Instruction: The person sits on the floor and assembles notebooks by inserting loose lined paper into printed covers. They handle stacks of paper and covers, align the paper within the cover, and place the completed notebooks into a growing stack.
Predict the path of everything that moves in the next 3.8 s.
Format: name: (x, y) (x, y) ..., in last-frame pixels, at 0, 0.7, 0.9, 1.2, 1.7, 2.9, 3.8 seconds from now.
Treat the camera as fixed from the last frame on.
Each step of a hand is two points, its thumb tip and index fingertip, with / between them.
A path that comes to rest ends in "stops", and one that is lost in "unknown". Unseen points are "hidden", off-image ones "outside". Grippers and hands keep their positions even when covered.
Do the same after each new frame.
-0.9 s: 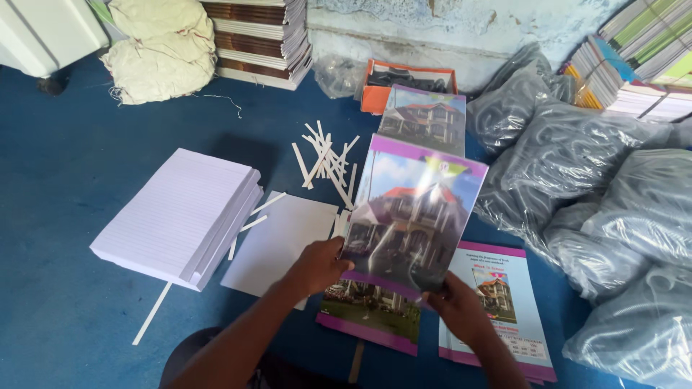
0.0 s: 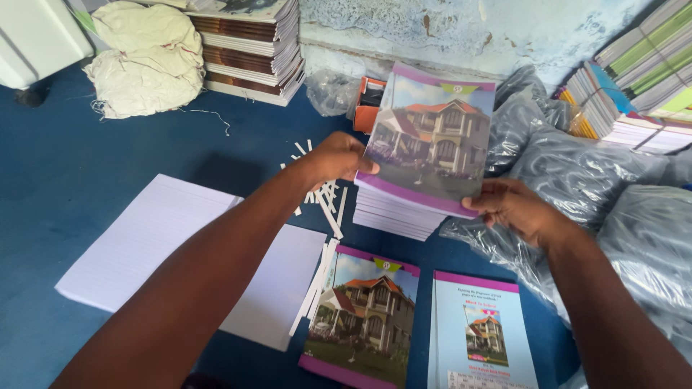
notebook with house cover: (427, 140) (419, 142) (419, 143) (415, 147) stops
right hand: (464, 204)/(459, 200) (452, 190)/(450, 191) (451, 191)/(449, 192) (448, 189)/(454, 193) (451, 185)/(455, 195) (450, 189)/(454, 196) (445, 182)/(446, 197)

